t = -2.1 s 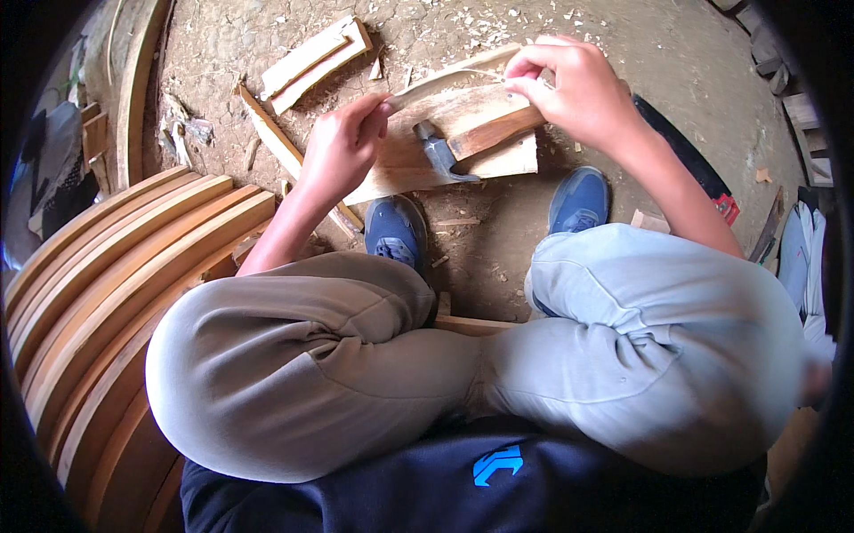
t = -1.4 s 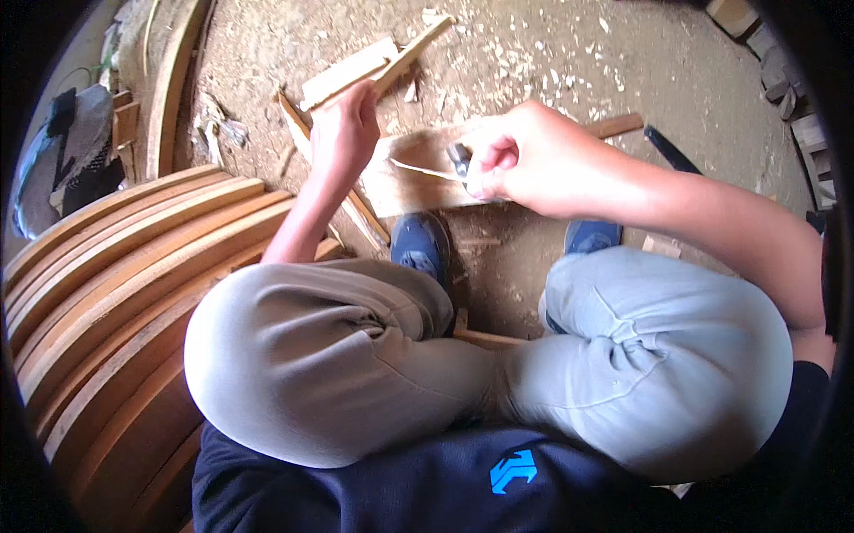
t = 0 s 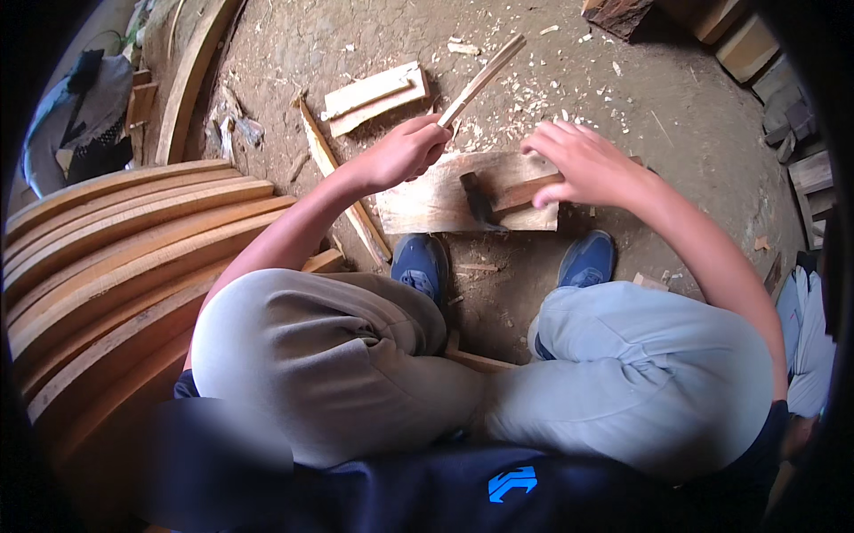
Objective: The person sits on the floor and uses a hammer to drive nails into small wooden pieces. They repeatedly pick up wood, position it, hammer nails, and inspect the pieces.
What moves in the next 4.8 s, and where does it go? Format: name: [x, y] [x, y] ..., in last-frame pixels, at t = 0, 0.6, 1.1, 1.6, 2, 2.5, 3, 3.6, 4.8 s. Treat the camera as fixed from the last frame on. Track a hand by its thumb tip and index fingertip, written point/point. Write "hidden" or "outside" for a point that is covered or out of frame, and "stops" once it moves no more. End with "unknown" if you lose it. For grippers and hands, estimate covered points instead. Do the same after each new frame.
thin pale wooden strip: [478, 83] [474, 152] [466, 166] [471, 183] [473, 169] [465, 193] [471, 201] [474, 198] [482, 185]
claw hammer with wooden handle: [527, 192] [583, 215] [541, 186] [529, 180] [546, 177] [513, 200] [511, 221] [522, 228] [557, 199]
left hand: [445, 130]/[442, 149] [444, 186]/[432, 192] [453, 201]/[456, 219] [458, 219]/[456, 228] [457, 221]/[447, 227] [463, 234]/[452, 261] [455, 227]/[438, 253] [460, 231]/[449, 250] [463, 232]/[452, 249]
right hand: [539, 192]/[532, 141] [615, 233]/[615, 214] [581, 221]/[594, 221] [546, 235]/[558, 228] [549, 236]/[561, 223] [532, 242]/[537, 237] [531, 260]/[544, 244] [532, 266]/[548, 253] [546, 240]/[566, 236]

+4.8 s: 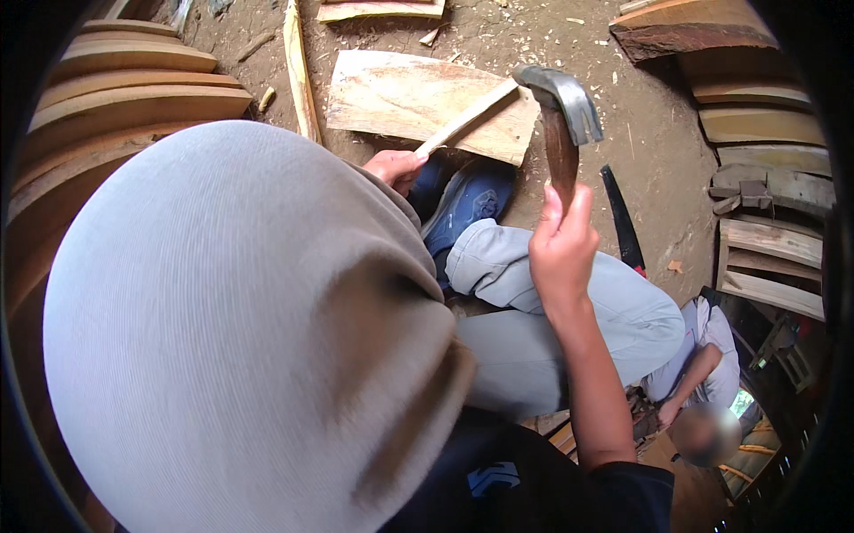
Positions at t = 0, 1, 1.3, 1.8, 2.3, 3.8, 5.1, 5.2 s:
thin pale wooden strip: [464, 119] [441, 82] [467, 84] [464, 73] [455, 81] [493, 159] [483, 215] [482, 206]
claw hammer with wooden handle: [560, 153] [516, 132] [531, 160] stops
left hand: [427, 160]/[409, 175] [417, 137]/[415, 166] [427, 143]/[414, 170] [432, 136]/[421, 153] [427, 137]/[424, 167] [447, 157]/[434, 170] [445, 197]/[409, 207] [445, 193]/[410, 206]
right hand: [535, 188]/[551, 191] [516, 171]/[541, 151] [489, 123]/[499, 118] [472, 87]/[469, 88] [466, 94]/[470, 81] [556, 168]/[554, 161] [531, 234]/[525, 225] [531, 226]/[528, 216]

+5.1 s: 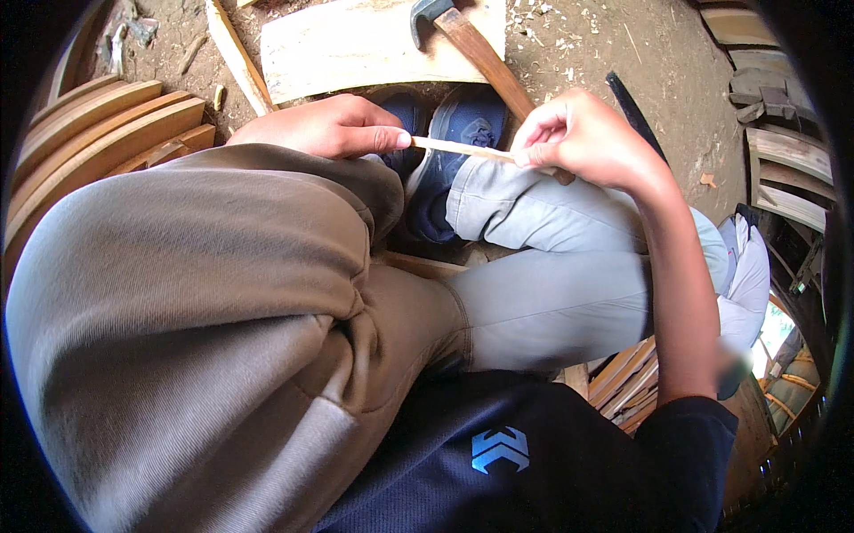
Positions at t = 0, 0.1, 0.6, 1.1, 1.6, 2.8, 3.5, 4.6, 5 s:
thin pale wooden strip: [467, 149] [464, 139] [470, 146] [466, 134] [475, 139] [446, 141] [444, 169] stops
left hand: [412, 139]/[379, 161] [412, 135]/[380, 159] [401, 142]/[370, 166] [407, 132]/[376, 160] [405, 140]/[379, 166] [413, 142]/[391, 169] [417, 161]/[389, 179] [420, 164]/[394, 171] [428, 164]/[396, 171]
right hand: [532, 162]/[523, 152] [531, 152]/[525, 141] [591, 63]/[582, 59] [516, 135]/[514, 124] [572, 68]/[564, 36] [469, 139]/[467, 134] [469, 175]/[461, 162] [461, 173]/[462, 160] [459, 172]/[469, 165]

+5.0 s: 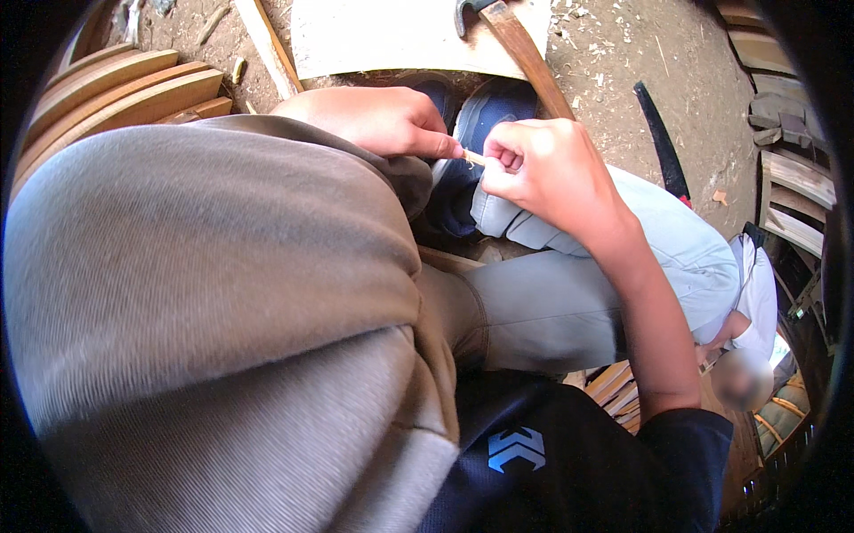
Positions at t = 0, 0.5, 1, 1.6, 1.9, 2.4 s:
thin pale wooden strip: [478, 160] [478, 165] [475, 166] [496, 163] [500, 119] [469, 37]
claw hammer with wooden handle: [528, 64] [528, 64] [528, 64] [528, 64] [530, 59] [633, 36]
left hand: [463, 155]/[424, 159] [460, 156]/[419, 163] [458, 166]/[429, 167] [447, 147]/[427, 160] [423, 103]/[407, 129] [399, 59]/[372, 86]
right hand: [493, 166]/[502, 160] [488, 175]/[502, 164] [486, 176]/[503, 169] [533, 128]/[537, 103] [542, 81]/[557, 63] [607, 56]/[606, 50]

